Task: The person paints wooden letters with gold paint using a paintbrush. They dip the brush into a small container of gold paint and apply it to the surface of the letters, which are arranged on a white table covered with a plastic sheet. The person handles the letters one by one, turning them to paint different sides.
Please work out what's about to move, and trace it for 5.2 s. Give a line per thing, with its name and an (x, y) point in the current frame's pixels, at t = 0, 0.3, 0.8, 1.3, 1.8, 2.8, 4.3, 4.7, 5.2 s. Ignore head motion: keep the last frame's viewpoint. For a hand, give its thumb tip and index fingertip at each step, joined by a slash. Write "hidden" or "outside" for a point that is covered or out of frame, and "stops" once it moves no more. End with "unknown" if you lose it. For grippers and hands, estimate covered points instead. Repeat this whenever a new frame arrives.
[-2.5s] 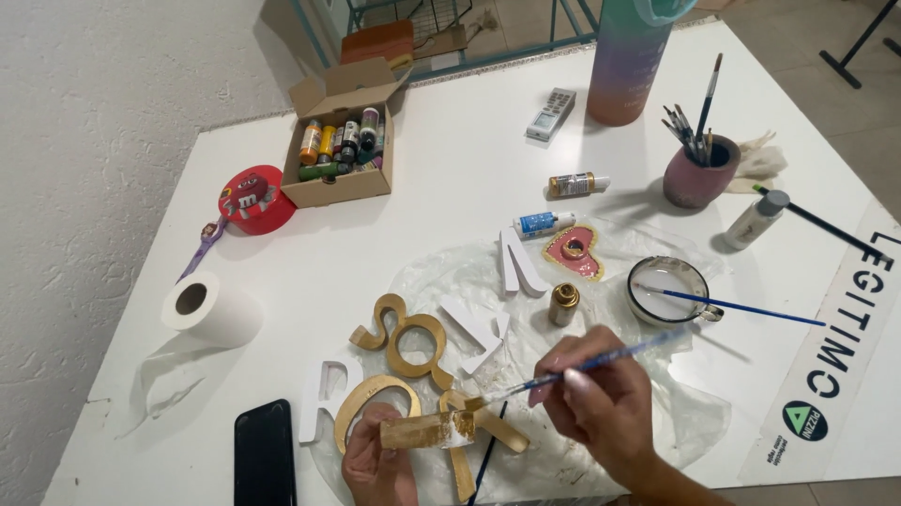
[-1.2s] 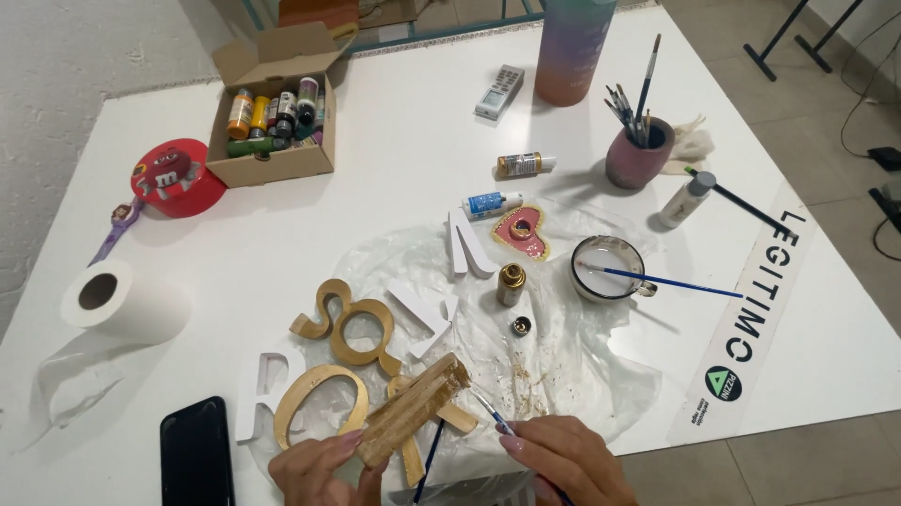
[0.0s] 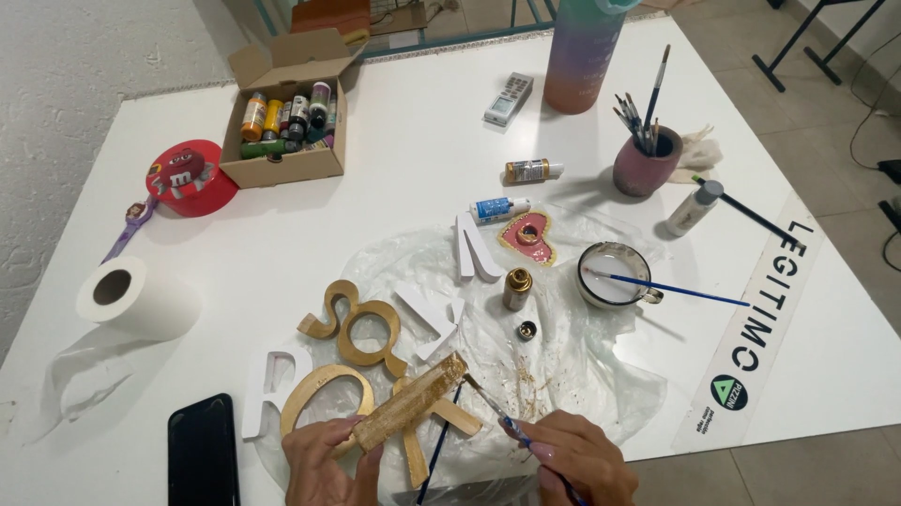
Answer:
gold wooden letter V: (410, 402) (410, 403) (439, 418) (542, 438) (546, 435) (540, 434) stops
paint-speckled blue paintbrush: (529, 446) (584, 425) (659, 414) (735, 465) outside (664, 472) (655, 500) (651, 488) outside
left hand: (378, 436)/(355, 425) (377, 442)/(350, 434) (393, 460)/(384, 454) (515, 474)/(498, 464) (530, 481)/(511, 478) stops
right hand: (541, 453)/(539, 452) (565, 424)/(560, 411) (621, 396)/(607, 389) (683, 440)/(679, 428) (634, 467)/(630, 461) (616, 439)/(602, 437) (611, 462)/(597, 463) (608, 449)/(601, 457) (591, 485)/(584, 498)

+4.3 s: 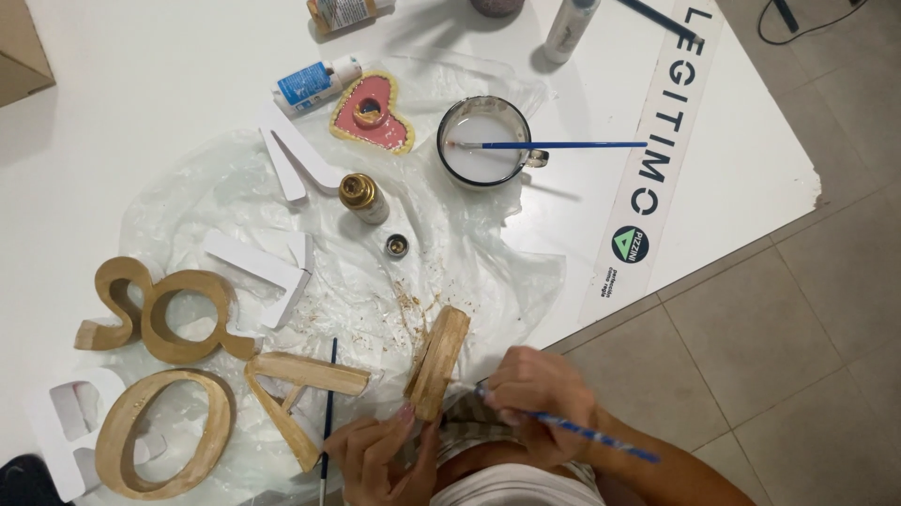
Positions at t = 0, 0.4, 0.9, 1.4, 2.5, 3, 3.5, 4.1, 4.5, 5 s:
gold wooden letter V: (436, 363) (437, 363) (435, 361) (403, 402) (383, 416) (382, 417) stops
paint-speckled blue paintbrush: (556, 422) (554, 393) (521, 466) (639, 338) (573, 368) (578, 374) (572, 353) (525, 360) (512, 329) (520, 325)
left hand: (434, 413)/(411, 420) (431, 411)/(411, 422) (436, 411)/(409, 426) (363, 435)/(347, 420) (344, 449)/(335, 420) (344, 447)/(335, 417) (341, 442)/(335, 413) stops
right hand: (505, 394)/(491, 397) (506, 366)/(501, 376) (490, 421)/(485, 434) (603, 347)/(575, 351) (560, 374)/(542, 387) (560, 385)/(543, 400) (539, 390)/(519, 403) (497, 427)/(470, 434) (475, 405)/(453, 418) (493, 387)/(470, 398)

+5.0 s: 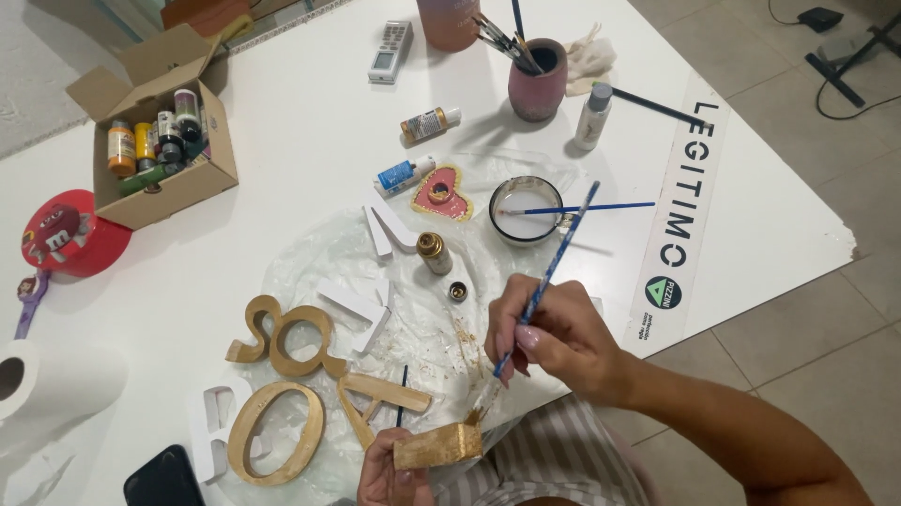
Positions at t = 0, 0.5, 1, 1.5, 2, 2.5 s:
gold wooden letter V: (436, 447) (434, 446) (432, 446) (418, 444) (418, 449) (411, 451)
paint-speckled blue paintbrush: (534, 301) (539, 300) (554, 311) (589, 348) (598, 387) (632, 496)
left hand: (404, 461)/(399, 437) (401, 463)/(397, 438) (398, 460)/(397, 438) (389, 460)/(388, 438) (388, 466)/(385, 441) (381, 472)/(375, 445)
right hand: (513, 335)/(502, 356) (521, 331)/(507, 348) (535, 332)/(520, 347) (557, 366)/(538, 372) (563, 405)/(539, 410) (580, 489)/(565, 484)

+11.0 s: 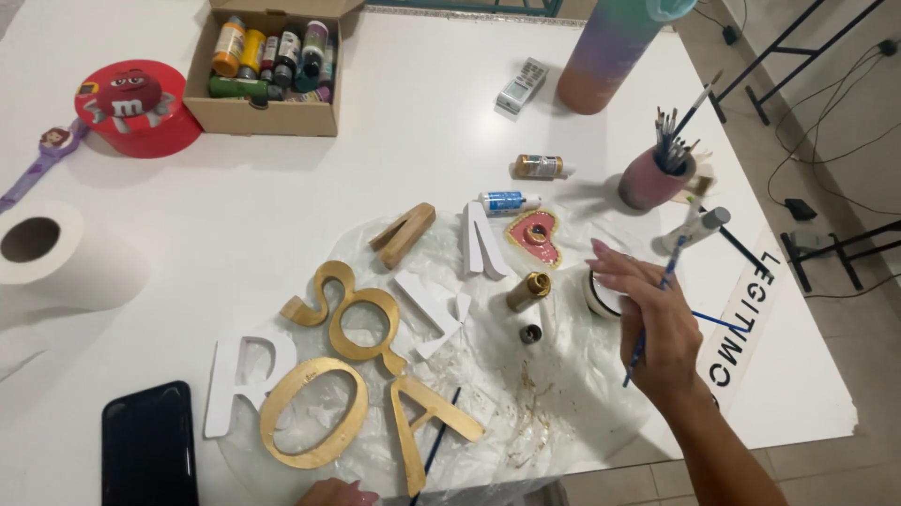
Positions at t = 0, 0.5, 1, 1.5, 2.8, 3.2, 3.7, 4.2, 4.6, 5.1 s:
paint-speckled blue paintbrush: (666, 281) (499, 323) (495, 325) (522, 407) outside (659, 420) (681, 372) (674, 435) (527, 465) (438, 483)
dark blue thin paintbrush: (434, 450) (434, 450) (434, 450) (429, 461) outside (637, 414) (614, 360) (616, 370) stops
gold wooden letter A: (425, 419) (425, 419) (425, 419) (427, 415) (377, 427) stops
white letter R: (248, 379) (248, 379) (248, 379) (248, 379) (248, 379) (248, 379) (248, 379) (251, 374) (184, 349) (98, 331)
left hand: outside outside outside/(363, 495) outside outside outside/(451, 485) (313, 460)/(309, 424) (231, 455)/(263, 327) (174, 420)/(208, 303) (88, 384)/(90, 287)
right hand: (619, 299)/(605, 285) (484, 337)/(481, 336) (463, 359)/(486, 357) (463, 449)/(502, 444) outside (599, 420)/(607, 405) (625, 362)/(637, 360) (605, 416)/(616, 401) (498, 498)/(492, 433) (410, 501)/(395, 454)

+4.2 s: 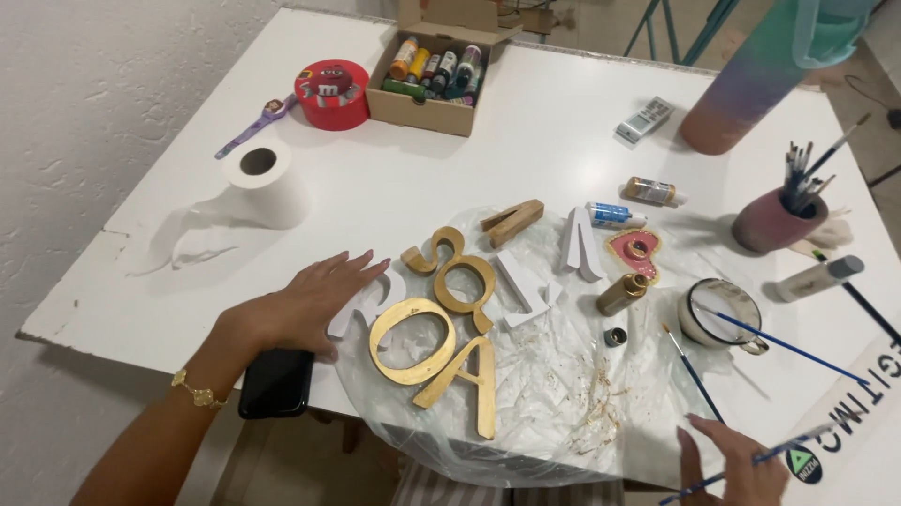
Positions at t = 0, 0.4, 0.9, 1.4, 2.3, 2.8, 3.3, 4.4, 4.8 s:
paint-speckled blue paintbrush: (753, 464) (590, 429) (512, 399) (511, 340) (676, 393) (784, 305) (787, 281) (789, 280) (803, 289)
white letter R: (365, 301) (326, 264) (285, 227) (245, 329) (461, 412) (580, 385) (564, 390) stops
left hand: (334, 362)/(383, 265) (304, 318)/(354, 231) (264, 267)/(298, 187) (296, 355)/(191, 320) (492, 493)/(422, 365) (606, 436)/(568, 354) (536, 460)/(520, 412) (535, 447)/(527, 414) (539, 444)/(530, 414)
right hand: (676, 431)/(690, 416) (556, 452)/(561, 392) (489, 399)/(478, 371) (490, 324)/(488, 346) (686, 388)/(654, 373) (781, 299)/(774, 304) (780, 271)/(765, 283) (779, 271)/(776, 286) (791, 281)/(789, 294)

